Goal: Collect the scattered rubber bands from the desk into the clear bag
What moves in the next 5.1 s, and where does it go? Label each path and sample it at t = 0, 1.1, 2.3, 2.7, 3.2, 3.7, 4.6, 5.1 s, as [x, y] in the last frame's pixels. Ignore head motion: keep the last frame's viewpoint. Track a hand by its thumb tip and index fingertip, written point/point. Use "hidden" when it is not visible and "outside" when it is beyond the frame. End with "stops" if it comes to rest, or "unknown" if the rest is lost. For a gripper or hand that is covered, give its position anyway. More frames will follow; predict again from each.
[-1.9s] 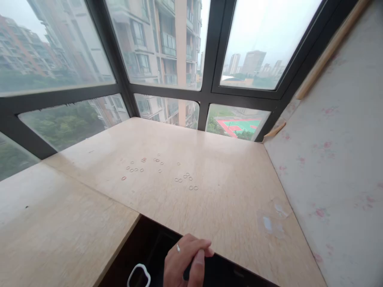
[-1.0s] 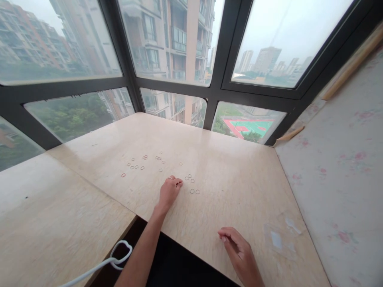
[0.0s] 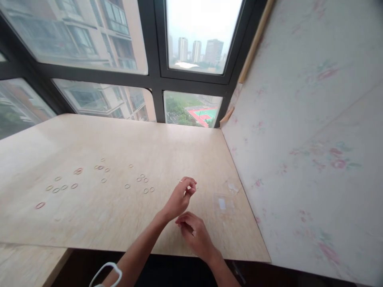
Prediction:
thin dark rubber band: [152, 190] [152, 190] [158, 194] [186, 192] [220, 197] hidden hidden hidden
left hand: [192, 188]/[193, 192] [193, 195]/[196, 196] [176, 204]/[182, 204] [177, 204]/[182, 203] [178, 202]/[181, 201] [177, 201]/[180, 200] [136, 186]/[139, 182] [136, 180]/[136, 183]
right hand: [183, 225]/[175, 226] [182, 225]/[176, 228] [160, 194]/[158, 196] [185, 192]/[188, 191] [221, 196]/[221, 197] [216, 218]/[215, 218] [212, 225]/[214, 222] [211, 225]/[212, 222]

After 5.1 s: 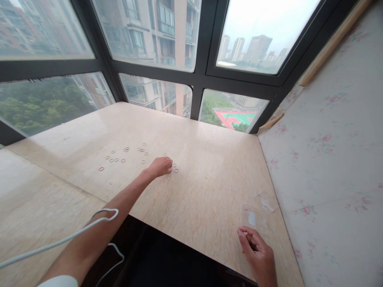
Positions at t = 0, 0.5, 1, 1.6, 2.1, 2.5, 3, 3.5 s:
thin olive rubber band: [171, 170] [199, 177] [252, 208] hidden hidden hidden hidden hidden
thin gray rubber band: [176, 171] [176, 171] [176, 171] [176, 171] [176, 171] [177, 171] [199, 178] [257, 211]
left hand: [170, 167]/[169, 170] [197, 178]/[197, 180] [249, 207]/[251, 210] [223, 199]/[226, 201] unknown
right hand: [239, 234]/[239, 232] [240, 233]/[238, 232] [241, 233]/[237, 233] [238, 229]/[235, 228] [180, 177]/[178, 173] [179, 174]/[178, 174] [201, 179]/[199, 178] [257, 210]/[257, 211]

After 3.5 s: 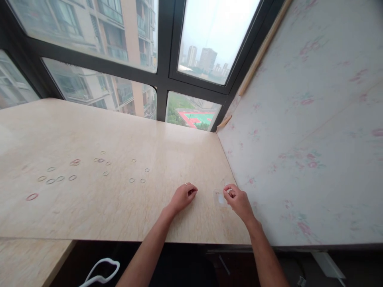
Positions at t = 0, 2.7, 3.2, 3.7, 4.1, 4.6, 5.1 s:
reddish rubber band: [74, 163] [71, 166] [67, 167] [120, 163] [203, 179] [219, 191] hidden
left hand: [195, 192]/[198, 193] [70, 168]/[72, 171] [66, 169]/[66, 170] [119, 163]/[118, 164] [202, 180]/[204, 180] [218, 190]/[221, 193] [188, 189]/[192, 189]

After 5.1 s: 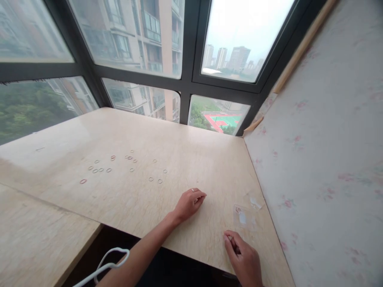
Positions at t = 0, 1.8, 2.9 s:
thin brown rubber band: [135, 161] [136, 164] [235, 201]
right hand: [226, 238]/[224, 236] [139, 168]/[138, 169] [234, 201]/[235, 202]

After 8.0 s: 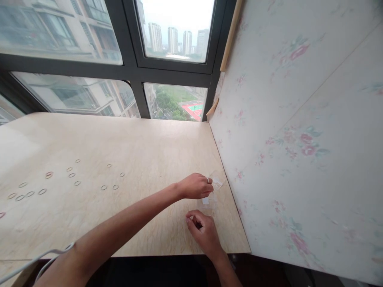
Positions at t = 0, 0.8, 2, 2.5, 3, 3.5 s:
dark brown rubber band: [71, 175] [71, 175] [64, 182] [69, 178] [142, 172] [199, 193]
left hand: [209, 191]/[205, 193] [170, 192]/[174, 193] [139, 193]/[140, 195] [143, 191]/[147, 194] [143, 190]/[149, 189] [145, 191]/[150, 190]
right hand: [188, 219]/[186, 219] [186, 220]/[187, 221] [71, 183]/[73, 183] [75, 179]/[77, 177] [139, 171]/[145, 172] [198, 192]/[200, 195]

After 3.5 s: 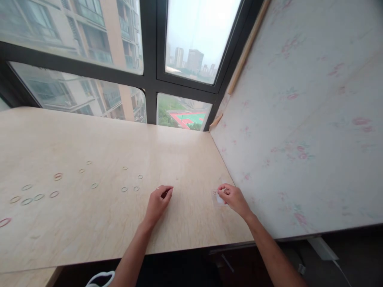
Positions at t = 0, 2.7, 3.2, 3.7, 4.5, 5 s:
dark maroon rubber band: [54, 194] [51, 203] [36, 177] [132, 172] [225, 188] [227, 188]
left hand: [172, 190]/[174, 190] [47, 206]/[50, 208] [36, 180]/[34, 181] [132, 172]/[129, 178] [223, 189]/[224, 188] [223, 191]/[227, 189]

